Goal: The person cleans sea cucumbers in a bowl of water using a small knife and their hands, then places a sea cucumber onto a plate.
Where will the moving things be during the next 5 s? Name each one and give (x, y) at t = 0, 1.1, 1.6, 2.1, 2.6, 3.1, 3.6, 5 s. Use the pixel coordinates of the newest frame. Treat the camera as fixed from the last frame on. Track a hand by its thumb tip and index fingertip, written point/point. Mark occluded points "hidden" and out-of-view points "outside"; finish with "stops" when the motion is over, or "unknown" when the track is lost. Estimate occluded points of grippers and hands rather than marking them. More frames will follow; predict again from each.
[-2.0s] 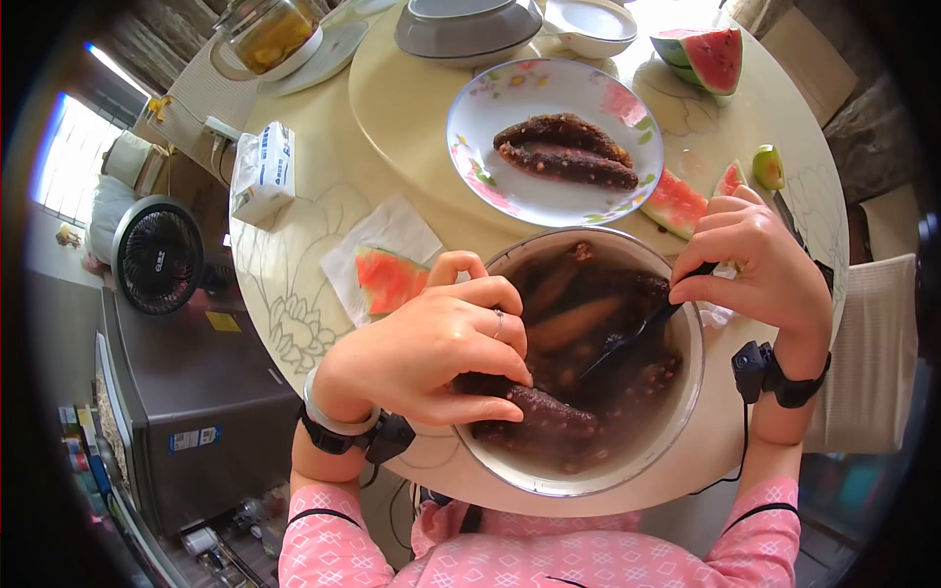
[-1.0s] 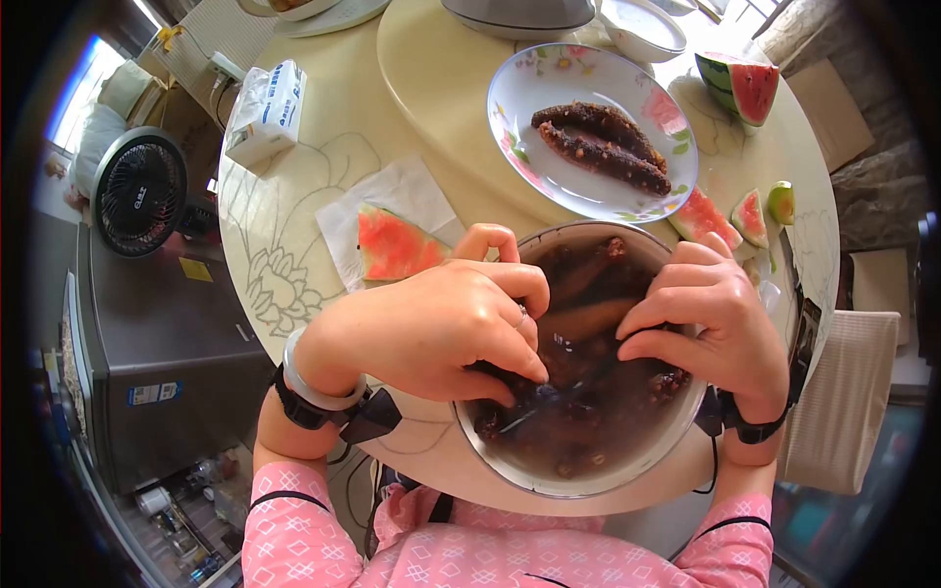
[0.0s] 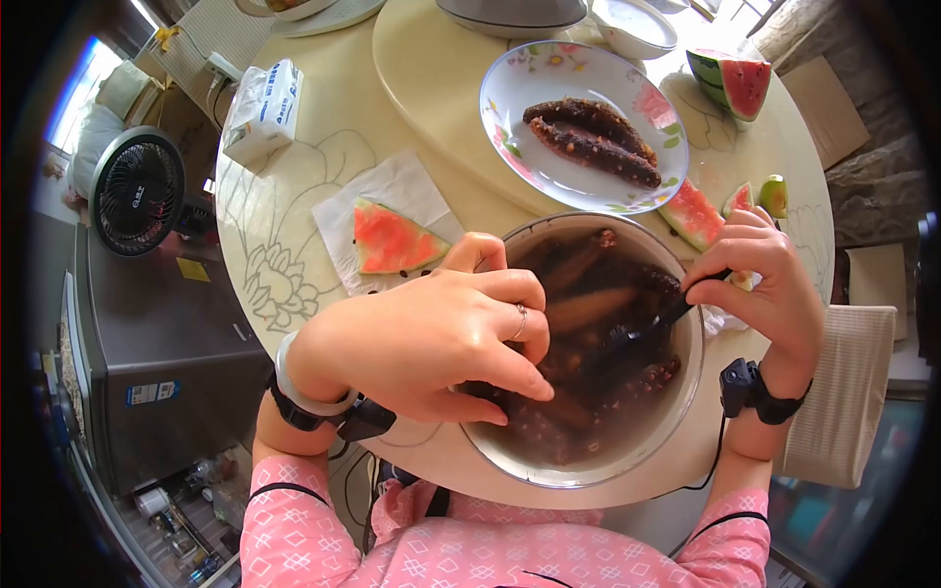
dark spiky sea cucumber: (507, 400) (538, 388) (531, 398) (532, 387) (535, 387) (530, 387) (531, 385) (540, 394)
black long-handled cleaning tool: (665, 316) (644, 375) (663, 341) (589, 367) (629, 356) (589, 372) (629, 345) (644, 323)
left hand: (503, 416)/(545, 401) (518, 390)/(549, 369) (512, 399)/(549, 373) (514, 383)/(540, 367) (513, 380)/(534, 367) (516, 381)/(537, 369) (513, 381)/(536, 367) (502, 387)/(542, 364)
right hand: (685, 298)/(695, 282) (675, 345)/(687, 324) (683, 312)/(694, 295) (613, 340)/(630, 328) (652, 330)/(664, 314) (621, 344)/(638, 324) (649, 325)/(662, 307) (695, 334)/(692, 294)

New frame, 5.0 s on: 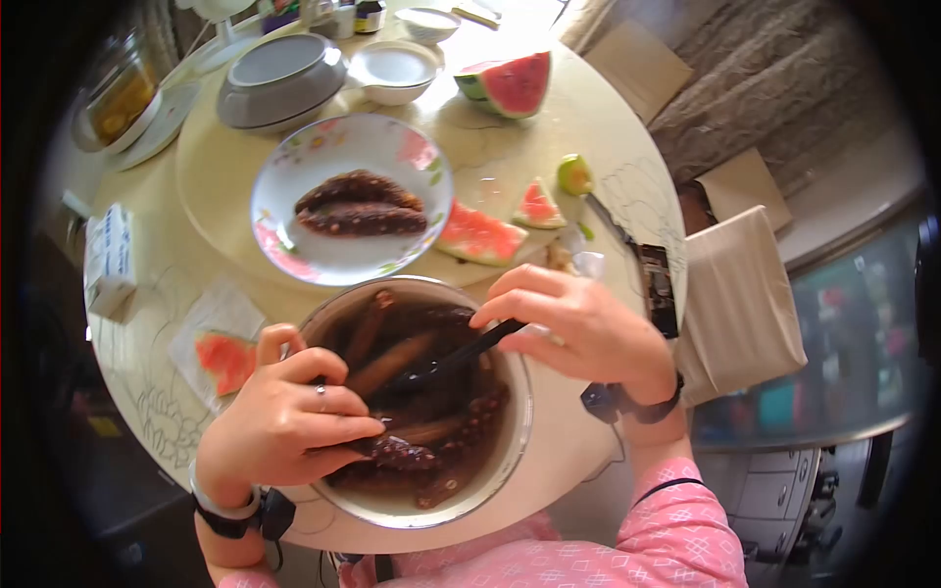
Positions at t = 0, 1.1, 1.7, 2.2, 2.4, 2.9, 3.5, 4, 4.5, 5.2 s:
dark spiky sea cucumber: (385, 451) (386, 445) (383, 446) (380, 445) (379, 444) (385, 438) (375, 435) (376, 440) stops
black long-handled cleaning tool: (459, 354) (489, 351) (489, 351) (489, 351) (489, 351) (489, 351) (489, 351) (467, 363) (426, 398) (437, 414)
black smartphone: (659, 288) (657, 289) (656, 406) (652, 401) (652, 401) (652, 401) hidden hidden hidden hidden
right hand: (505, 347)/(481, 316) (645, 321)/(689, 282) (634, 427)/(667, 416) (560, 442)/(587, 436) (559, 446)/(578, 438) (635, 429)/(665, 426) (542, 502)/(561, 414) (496, 357)/(495, 339) (461, 382)/(461, 367) (465, 383)/(475, 370)

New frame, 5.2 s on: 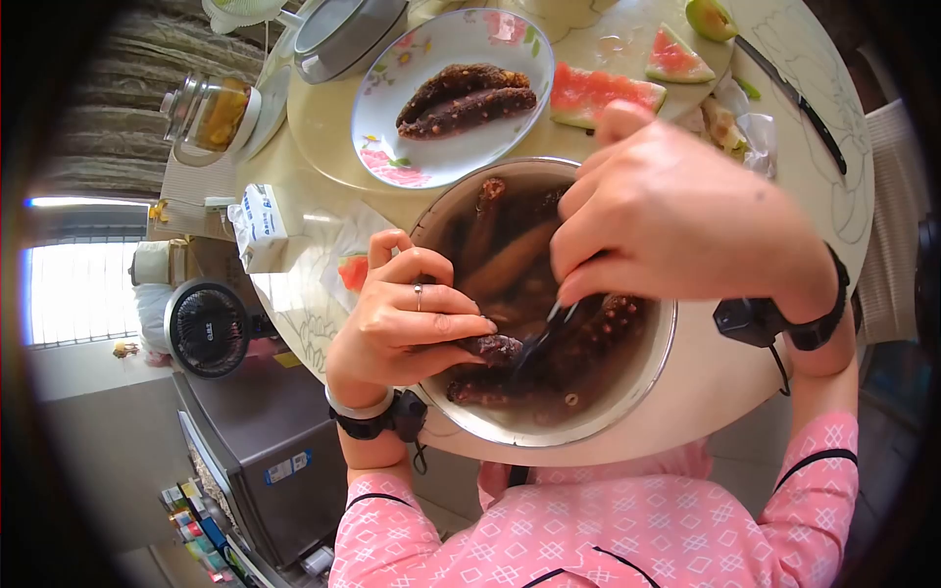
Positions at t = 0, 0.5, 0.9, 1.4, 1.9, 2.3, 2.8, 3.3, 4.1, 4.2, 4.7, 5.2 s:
dark spiky sea cucumber: (485, 348) (504, 359) (524, 359) (529, 362) (525, 359) (525, 361) (523, 361) (525, 364) (526, 365) (527, 364) (515, 371) (511, 370)
black long-handled cleaning tool: (556, 320) (596, 283) (616, 251) (584, 327) (579, 311) (591, 298) (563, 321) (561, 337) (597, 301) (588, 315) (598, 254) (599, 272)
left hand: (476, 354)/(486, 321) (488, 367)/(516, 320) (507, 367)/(518, 338) (504, 361)/(515, 341) (502, 358)/(514, 341) (503, 357)/(517, 342) (504, 359)/(517, 344) (502, 362)/(515, 349) (503, 360)/(515, 346) (502, 358)/(514, 347) (497, 370)/(520, 346) (495, 374)/(514, 348)
right hand: (583, 283)/(597, 268) (612, 262)/(625, 244) (635, 233)/(645, 213) (593, 307)/(608, 287) (590, 284)/(601, 268) (601, 265)/(611, 252) (579, 296)/(590, 281) (576, 314)/(583, 301) (611, 275)/(619, 259) (604, 291)/(613, 274) (615, 220)/(630, 199) (609, 274)/(609, 256)

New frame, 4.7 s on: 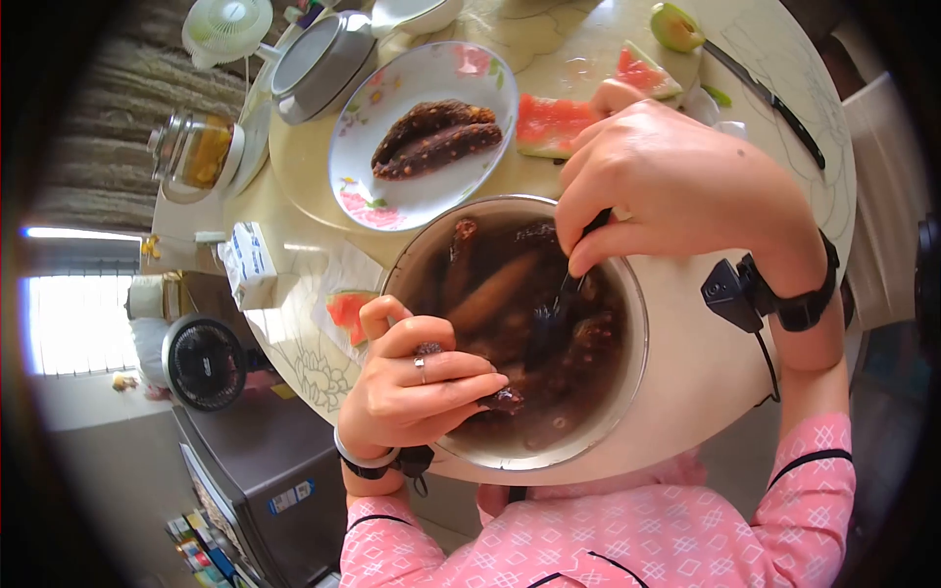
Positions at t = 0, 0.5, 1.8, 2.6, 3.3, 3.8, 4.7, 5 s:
dark spiky sea cucumber: (497, 400) (492, 399) (441, 371) (426, 379) (441, 362) (443, 372) (439, 378) (436, 369)
black long-handled cleaning tool: (568, 285) (569, 306) hidden hidden (683, 262) stops
left hand: (481, 399)/(499, 377) (479, 403)/(493, 380) (460, 383)/(466, 359) (430, 389)/(448, 378) (467, 365)/(464, 336) (465, 374)/(455, 349) (465, 369)/(451, 350) (456, 358)/(443, 338)
right hand: (581, 251)/(596, 230) (575, 307)/(576, 289) (632, 344)/(656, 318) (620, 343)/(640, 332) (493, 382)/(522, 345) (480, 380)/(499, 352) (479, 390)/(486, 351) (480, 362)/(474, 341)

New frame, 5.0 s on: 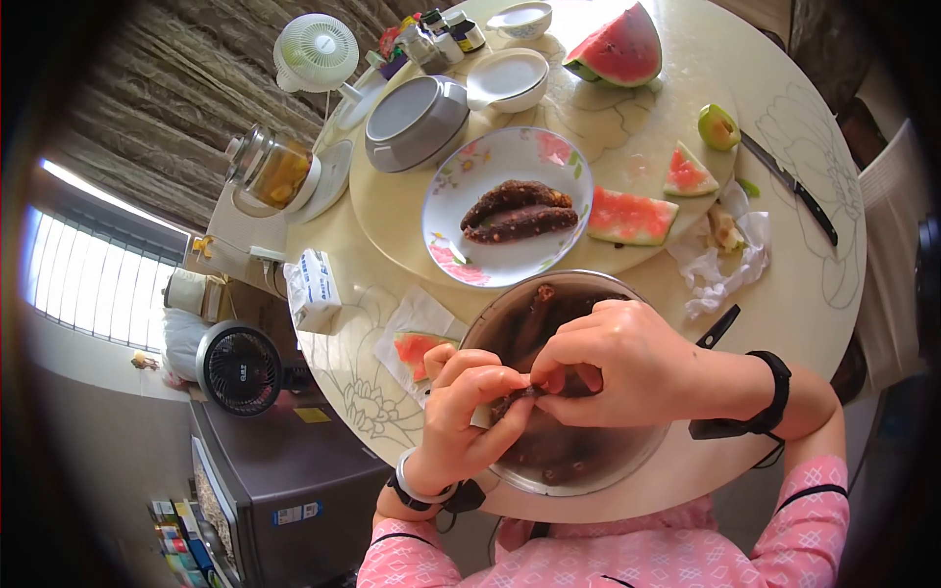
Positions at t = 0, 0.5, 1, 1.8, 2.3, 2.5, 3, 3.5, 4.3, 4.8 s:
dark spiky sea cucumber: (512, 400) (516, 393) (520, 389) (518, 393) (520, 387) (521, 387) (521, 387) (522, 386) (553, 372) (564, 363)
left hand: (525, 395)/(522, 375) (523, 390)/(520, 371) (526, 389)/(522, 370) (534, 396)/(526, 378) (527, 386)/(511, 378) (527, 387)/(510, 384) (526, 389)/(505, 383) (529, 390)/(499, 372) (560, 372)/(566, 352) (571, 366)/(578, 351)
right hand: (549, 397)/(547, 380) (556, 390)/(551, 374) (556, 385)/(553, 374) (552, 390)/(566, 384) (547, 392)/(549, 372) (548, 393)/(550, 369) (548, 397)/(553, 373) (608, 365)/(610, 365) (596, 379)/(610, 357) (612, 366)/(636, 351)

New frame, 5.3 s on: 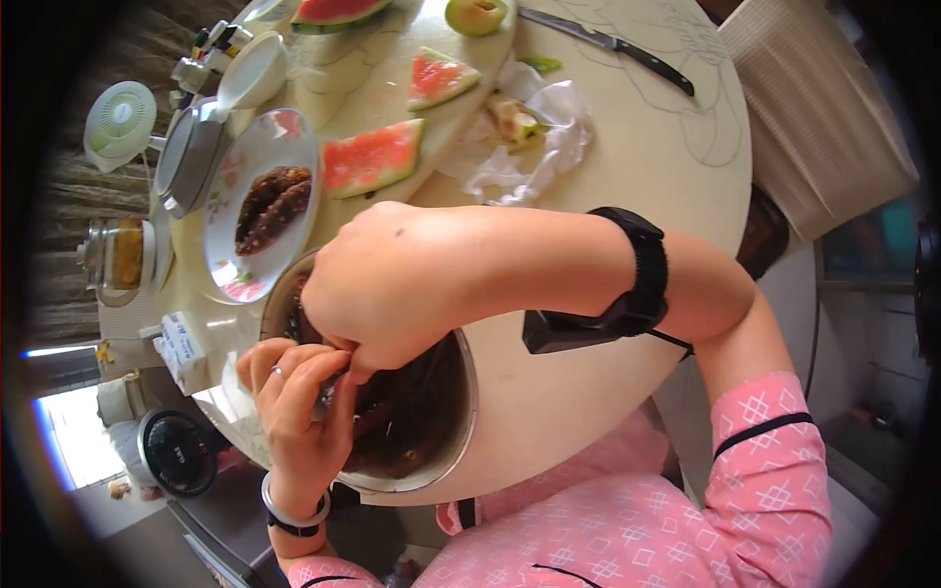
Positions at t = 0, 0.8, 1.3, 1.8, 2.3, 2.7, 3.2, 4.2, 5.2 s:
dark spiky sea cucumber: (338, 375) (355, 361) (349, 364) (353, 365) (352, 370) (356, 368) (357, 371) (362, 375) (364, 380)
black long-handled cleaning tool: (497, 220) (497, 220) (497, 220) (497, 220) (438, 357) (406, 291) (387, 294) (384, 290) (390, 278)
right hand: (384, 371)/(374, 336) (377, 345)/(391, 338) (376, 337)/(381, 338) (380, 340)/(391, 336) (446, 360)/(444, 335) (413, 289)/(393, 271) (370, 299)/(373, 267) (380, 292)/(381, 266) (381, 271)/(384, 249)

